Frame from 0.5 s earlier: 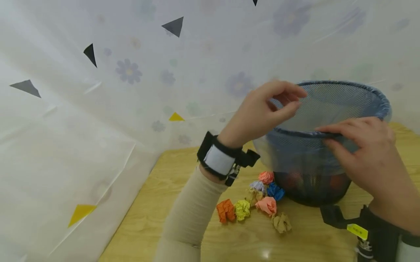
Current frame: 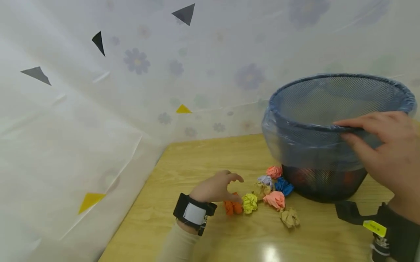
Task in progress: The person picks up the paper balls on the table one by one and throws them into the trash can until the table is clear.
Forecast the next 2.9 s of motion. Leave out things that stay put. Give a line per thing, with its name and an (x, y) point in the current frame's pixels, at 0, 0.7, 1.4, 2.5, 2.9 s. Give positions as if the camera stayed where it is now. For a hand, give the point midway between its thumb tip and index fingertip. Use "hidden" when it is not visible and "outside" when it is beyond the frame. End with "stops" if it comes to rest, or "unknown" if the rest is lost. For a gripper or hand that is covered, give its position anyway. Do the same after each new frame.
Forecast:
orange crumpled paper ball: (233, 206) (229, 192) (241, 169) (272, 99) (290, 68)
left hand: (247, 189) (236, 196) (248, 171) (279, 101) (300, 68)

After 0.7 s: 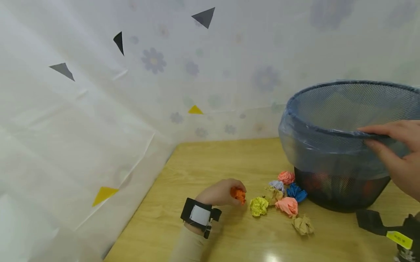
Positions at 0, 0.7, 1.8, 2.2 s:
orange crumpled paper ball: (240, 195) (254, 172) (292, 103) (313, 72)
left hand: (247, 199) (262, 174) (301, 105) (323, 73)
right hand: (369, 129) (372, 129) (369, 137) (370, 140)

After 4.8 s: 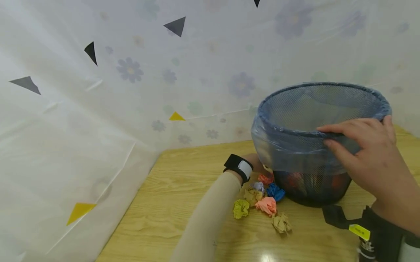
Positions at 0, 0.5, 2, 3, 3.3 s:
coral red crumpled paper ball: (265, 179) (257, 175) (230, 137) (245, 135) (249, 117)
left hand: (273, 171) (267, 173) (241, 134) (254, 131) (255, 117)
right hand: (328, 136) (327, 137) (331, 127) (351, 128) (351, 132)

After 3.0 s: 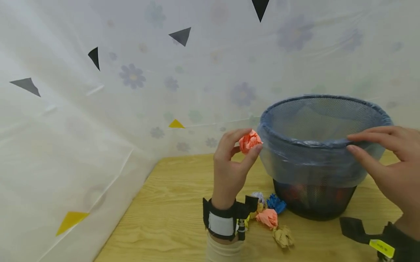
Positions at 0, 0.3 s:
coral red crumpled paper ball: (250, 142) (254, 123)
left hand: (258, 139) (260, 124)

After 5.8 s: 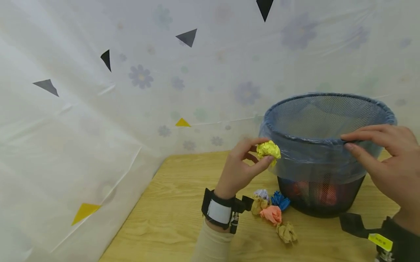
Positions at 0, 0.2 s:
yellow crumpled paper ball: (268, 151) (273, 136)
left hand: (272, 150) (275, 138)

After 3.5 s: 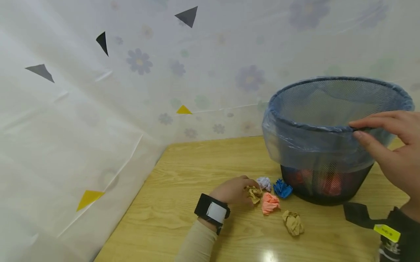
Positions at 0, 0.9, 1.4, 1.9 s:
tan crumpled paper ball: (254, 194) (230, 158) (238, 142) (250, 138)
left hand: (259, 197) (239, 159) (246, 143) (258, 139)

